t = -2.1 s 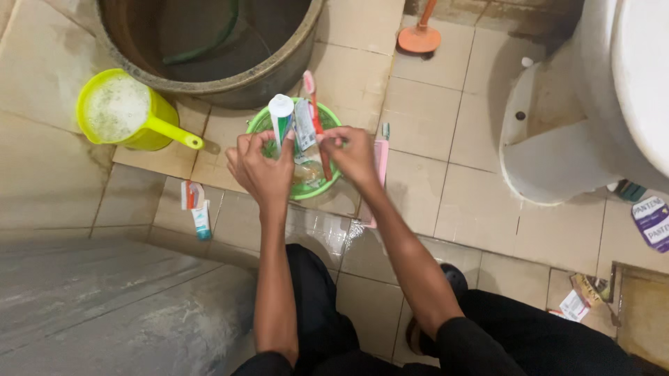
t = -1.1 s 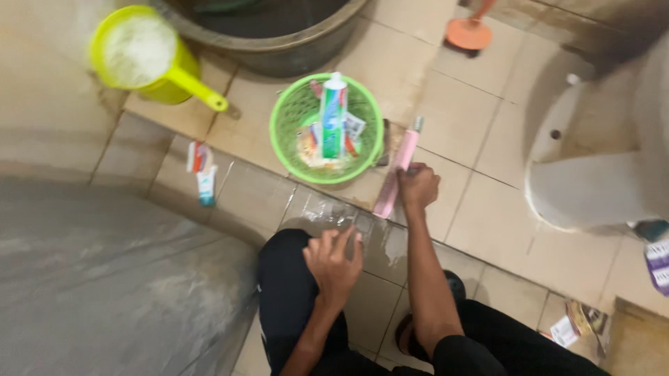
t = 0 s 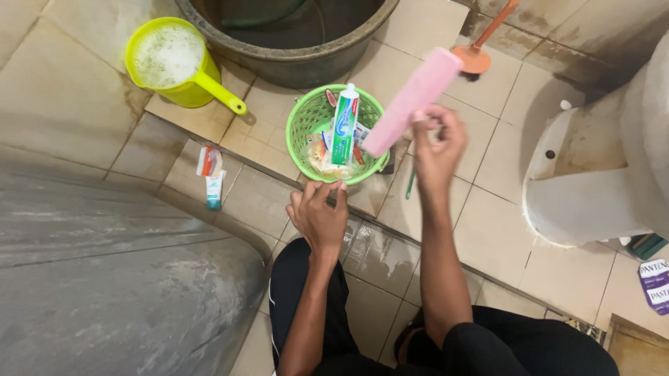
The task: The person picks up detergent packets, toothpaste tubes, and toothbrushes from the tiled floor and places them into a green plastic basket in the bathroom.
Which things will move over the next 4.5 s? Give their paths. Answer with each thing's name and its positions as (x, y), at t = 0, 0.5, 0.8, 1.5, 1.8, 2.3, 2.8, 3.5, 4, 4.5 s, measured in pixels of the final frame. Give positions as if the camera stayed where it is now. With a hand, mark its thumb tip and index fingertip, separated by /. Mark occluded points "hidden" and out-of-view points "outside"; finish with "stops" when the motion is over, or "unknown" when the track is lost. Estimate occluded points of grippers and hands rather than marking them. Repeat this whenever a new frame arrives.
pink comb: (412, 102) (381, 105) stops
dark green toothbrush: (411, 182) (411, 182) (431, 154) (385, 106) hidden hidden hidden hidden hidden hidden
dark blue toothbrush: hidden hidden hidden hidden hidden (292, 364) (292, 364) outside outside outside
white and yellow Pepsodent tube: hidden hidden hidden hidden outside outside outside outside outside (201, 371)
left hand: (344, 186)/(339, 184) (375, 181)/(371, 180) (409, 209)/(408, 206) (368, 208)/(365, 208) (278, 266)/(276, 268) outside outside outside outside outside
right hand: (418, 113)/(421, 112) (425, 167)/(427, 165) (416, 171)/(423, 175) (382, 100)/(390, 99) (330, 135)/(341, 120) (264, 354)/(260, 346) (263, 358)/(257, 352) outside outside outside

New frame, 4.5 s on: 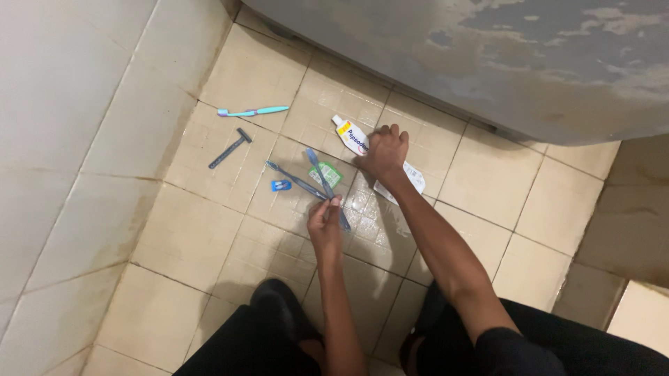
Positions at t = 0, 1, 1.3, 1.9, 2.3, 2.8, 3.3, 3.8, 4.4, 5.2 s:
dark blue toothbrush: (327, 188) outside outside outside outside hidden hidden hidden hidden hidden
white and yellow Pepsodent tube: (353, 138) outside outside outside outside outside stops
translucent blue toothbrush: (296, 181) (296, 181) (296, 181) (296, 181) (296, 181) (296, 181) (296, 181) (345, 183) (327, 218) (289, 246)
turquoise toothbrush: (253, 112) (253, 112) (253, 112) (253, 112) (253, 112) (253, 112) (253, 112) (253, 112) (253, 112) (287, 119)
left hand: (336, 201)/(338, 197) outside outside outside outside (468, 244)/(457, 241) (342, 214)/(334, 213) (339, 226)/(331, 222) (315, 230)/(320, 221) (268, 266)/(274, 256)
right hand: (356, 161)/(371, 141) outside outside outside outside (580, 240)/(580, 211) (372, 194)/(374, 187) (360, 211)/(367, 205) (333, 221)/(331, 213) (273, 138)/(264, 127)

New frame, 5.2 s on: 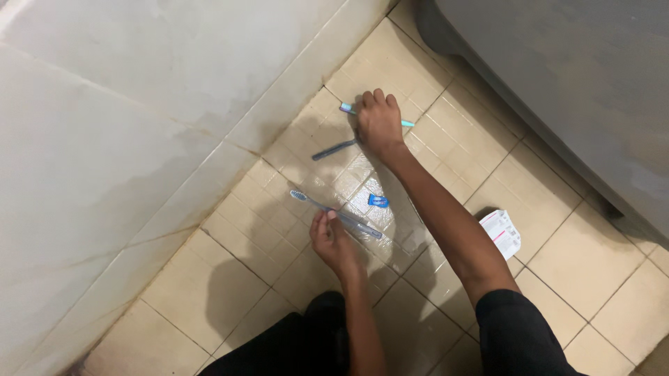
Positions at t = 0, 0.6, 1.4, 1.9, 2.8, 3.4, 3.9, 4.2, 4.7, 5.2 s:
translucent blue toothbrush: (336, 213) (339, 209) (328, 206) (327, 208) (470, 225) outside outside stops
turquoise toothbrush: (376, 116) (353, 132) (362, 189) (365, 194) (643, 298) outside hidden hidden hidden hidden
dark disposable razor: (336, 149) (327, 158) (352, 186) (352, 197) (579, 277) outside hidden hidden hidden hidden
small blue packet: (378, 201) (378, 201) (364, 196) (424, 219) (562, 272) outside hidden hidden hidden hidden
small green sachet: (420, 205) (420, 205) (420, 205) (420, 205) (420, 205) (420, 205) (420, 205) (420, 205) (420, 205) (420, 170)
white detergent packet with pink stripes: (501, 233) (501, 233) (501, 233) (501, 233) (501, 233) (501, 233) (501, 233) (501, 233) (501, 233) (491, 209)
left hand: (331, 213)/(332, 211) (336, 210)/(337, 208) (326, 209)/(328, 205) (324, 210)/(326, 207) (464, 228)/(458, 221) outside/(661, 331) outside (527, 249)/(522, 241) (396, 188)/(385, 172) (403, 190)/(385, 164)
right hand: (364, 124)/(362, 114) (344, 153)/(345, 152) (366, 204)/(370, 194) (377, 202)/(377, 195) (575, 286)/(575, 284) outside outside outside (463, 210)/(458, 192) (461, 188)/(453, 172)

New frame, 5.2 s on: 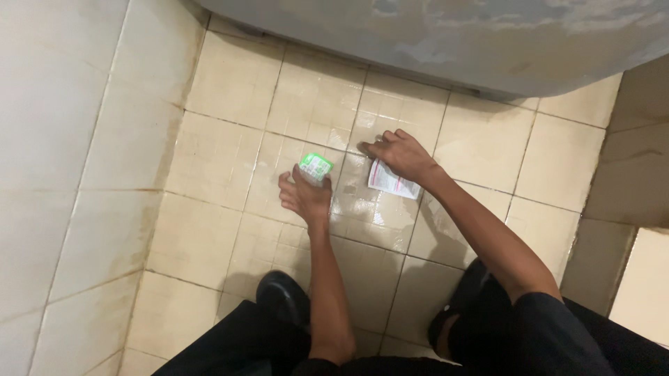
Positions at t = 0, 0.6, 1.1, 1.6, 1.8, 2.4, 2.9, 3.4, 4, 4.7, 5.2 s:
small green sachet: (315, 167) (330, 173) (342, 176) (527, 176) outside outside outside outside stops
white detergent packet with pink stripes: (393, 179) (391, 175) (396, 177) (569, 142) outside outside outside stops
small white tube with teal cap: (560, 46) (560, 46) (560, 46) (560, 46) (560, 46) (560, 46) (560, 46) (560, 46) (560, 46) (523, 0) (539, 21)
left hand: (329, 180)/(298, 165) (324, 175)/(313, 170) (330, 175)/(329, 175) (504, 191)/(503, 189) outside outside outside outside outside outside outside
right hand: (378, 154)/(362, 141) (388, 154)/(376, 133) (400, 153)/(391, 134) (599, 159)/(633, 127) outside outside outside outside (581, 55)/(581, 33) (532, 7)/outside (539, 5)/(552, 2)

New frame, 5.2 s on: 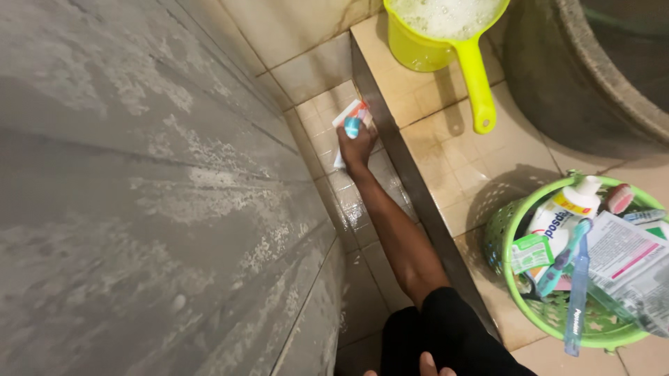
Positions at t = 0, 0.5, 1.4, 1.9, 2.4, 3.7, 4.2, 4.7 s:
small white tube with teal cap: (349, 136) (357, 136) (600, 328) (556, 256) (558, 273) stops
orange and white sachet: (353, 113) (360, 116) (525, 255) stops
small white wrapper scrap: hidden hidden (366, 147) (366, 147) (366, 147) (366, 147) (364, 128) (343, 150)
right hand: (336, 133)/(348, 123) (351, 131)/(368, 123) (630, 336)/(628, 299) (574, 272)/(651, 250) (465, 259)/(477, 248) (366, 137)/(367, 109) (374, 139)/(380, 120) (355, 171)/(354, 149)

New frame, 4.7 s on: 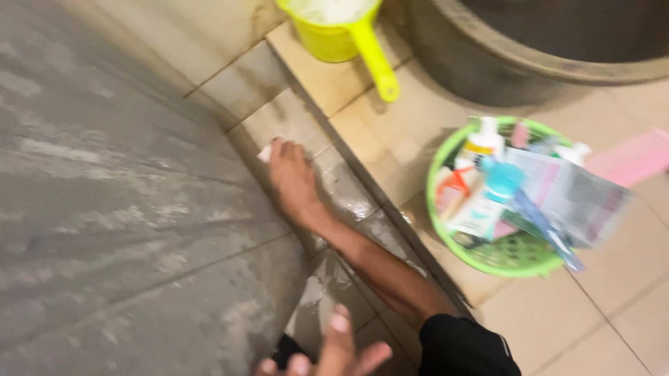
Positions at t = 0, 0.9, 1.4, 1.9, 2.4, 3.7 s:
green plastic basket: (506, 196) (506, 196) (506, 196) (594, 269) outside outside
right hand: (288, 173)/(280, 151) (663, 290)/(667, 274) (571, 260)/(566, 263) outside outside outside

